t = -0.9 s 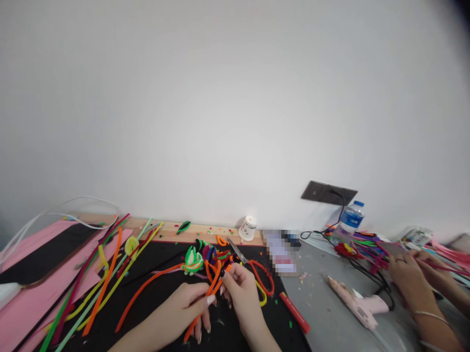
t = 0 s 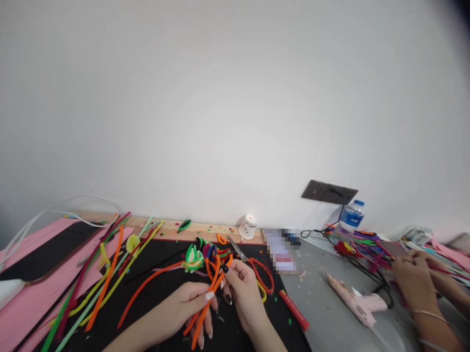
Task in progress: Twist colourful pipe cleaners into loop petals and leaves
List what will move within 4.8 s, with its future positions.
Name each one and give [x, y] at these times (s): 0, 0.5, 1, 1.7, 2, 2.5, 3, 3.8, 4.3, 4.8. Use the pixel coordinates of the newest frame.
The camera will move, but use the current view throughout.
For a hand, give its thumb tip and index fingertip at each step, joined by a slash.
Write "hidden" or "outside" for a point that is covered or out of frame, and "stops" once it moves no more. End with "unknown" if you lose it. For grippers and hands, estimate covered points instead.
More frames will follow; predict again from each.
orange pipe cleaner: [208, 297] [208, 300] [208, 303] [204, 304] [202, 301] [205, 305] [204, 306] [200, 313] stops
left hand: [215, 291]/[216, 309] [219, 301]/[211, 314] [220, 303]/[210, 322] [216, 288]/[217, 303] [215, 280]/[216, 296] [216, 286]/[215, 301] [217, 286]/[218, 302] [218, 294]/[211, 315] stops
right hand: [225, 266]/[226, 276] [223, 269]/[229, 278] [218, 271]/[224, 280] [215, 275]/[220, 286] [220, 270]/[224, 283] [214, 275]/[220, 285] [212, 278]/[219, 286] [220, 280]/[222, 287] [224, 278]/[227, 286] [225, 276]/[228, 288]

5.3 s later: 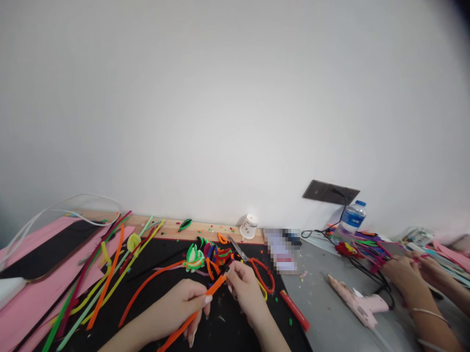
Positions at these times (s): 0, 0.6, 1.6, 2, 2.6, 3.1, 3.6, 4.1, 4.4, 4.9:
orange pipe cleaner: [198, 308] [149, 241] [149, 245] [145, 243] [190, 280] [205, 275] [206, 279] [200, 300] [197, 308] [197, 309]
red pipe cleaner: [130, 258] hidden [165, 232] [164, 229] [222, 271] [233, 284] [227, 305] stops
left hand: [217, 293]/[207, 314] [162, 240]/[159, 243] [160, 242]/[160, 246] [155, 241]/[154, 251] [204, 278]/[194, 295] [206, 277]/[207, 291] [213, 282]/[211, 294] [216, 286]/[215, 303] [218, 288]/[217, 304] [217, 292]/[214, 308]
right hand: [227, 266]/[230, 281] [233, 262]/[231, 277] [231, 266]/[229, 281] [231, 267]/[228, 282] [225, 271]/[221, 267] [232, 262]/[227, 267] [226, 269]/[221, 272] [219, 277]/[222, 284] stops

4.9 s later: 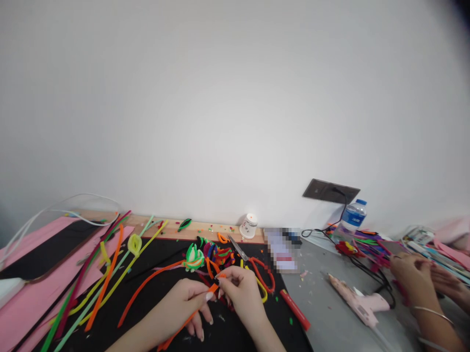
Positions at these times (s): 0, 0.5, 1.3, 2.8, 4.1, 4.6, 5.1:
orange pipe cleaner: [197, 309] [203, 303] [204, 310] [191, 290] [195, 293] [196, 291] [201, 284]
left hand: [217, 291]/[213, 307] [213, 307]/[217, 310] [208, 329]/[220, 319] [201, 268]/[200, 263] [206, 272]/[209, 267] [206, 269]/[210, 265] [199, 263]/[207, 266]
right hand: [219, 278]/[218, 284] [226, 270]/[225, 274] [225, 269]/[226, 276] [200, 299]/[192, 307] [197, 299]/[194, 316] [197, 302]/[196, 317] [201, 293]/[198, 313]

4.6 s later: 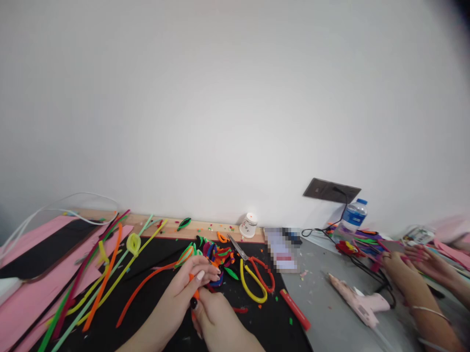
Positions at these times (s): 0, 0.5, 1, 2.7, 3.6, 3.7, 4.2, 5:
orange pipe cleaner: [195, 291] [200, 284] [200, 290] [182, 265] [181, 267] [184, 270] [185, 275] [185, 270]
red pipe cleaner: [239, 310] [239, 310] hidden [210, 293] [220, 283] [214, 280] [206, 278] [207, 278]
left hand: [205, 269]/[209, 264] [198, 263]/[207, 266] [198, 264]/[205, 274] [186, 254]/[194, 249] [198, 261]/[197, 263] [189, 254]/[198, 256] [189, 257]/[200, 250] [184, 254]/[196, 248]
right hand: [196, 302]/[195, 317] [200, 293]/[197, 314] [202, 297]/[200, 318] [218, 299]/[217, 296] [221, 275]/[221, 275] [217, 278]/[218, 279] [211, 285]/[213, 286] [210, 285]/[214, 287]

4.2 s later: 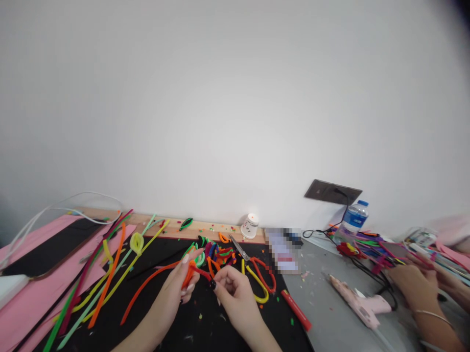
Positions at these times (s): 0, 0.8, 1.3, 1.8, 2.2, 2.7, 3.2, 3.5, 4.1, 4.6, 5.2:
orange pipe cleaner: [188, 275] [187, 270] hidden hidden hidden hidden hidden [209, 298] [212, 288] hidden hidden
red pipe cleaner: [209, 278] [209, 278] [205, 280] [204, 275] [206, 276] [211, 292] [218, 290] [222, 282] [223, 278] [222, 278] [222, 272]
left hand: [191, 256]/[202, 250] [187, 254]/[198, 247] [204, 268]/[212, 267] [208, 270]/[213, 277] [206, 270]/[202, 291] [219, 297]/[206, 329] [221, 302]/[209, 336] [219, 297]/[221, 303] [214, 288]/[222, 292] [211, 287]/[221, 292] [212, 282]/[208, 304]
right hand: [213, 284]/[215, 286] [213, 284]/[216, 287] [208, 289]/[209, 290] [208, 287]/[209, 287] [222, 273]/[224, 272] [220, 282]/[224, 282] [219, 288]/[223, 288] [225, 272]/[229, 273] [231, 267]/[236, 268] [231, 267]/[237, 269] [224, 277]/[230, 269]

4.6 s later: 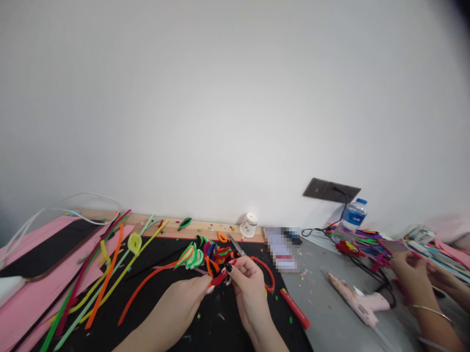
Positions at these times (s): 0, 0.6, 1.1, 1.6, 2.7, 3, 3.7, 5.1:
red pipe cleaner: [220, 278] [220, 271] [222, 276] [225, 273] [226, 279] [221, 278] [218, 280] [213, 286]
left hand: [209, 286]/[218, 291] [209, 281]/[206, 303] [211, 283]/[210, 304] [214, 286]/[218, 302] [208, 275]/[205, 296] [208, 272]/[203, 291] [209, 291]/[204, 306] [209, 296]/[201, 307]
right hand: [229, 266]/[235, 268] [221, 276]/[227, 268] [212, 285]/[218, 276] [215, 276]/[220, 282] [222, 278]/[221, 288] [219, 283]/[217, 284] [210, 289]/[210, 300] [210, 295]/[208, 300]

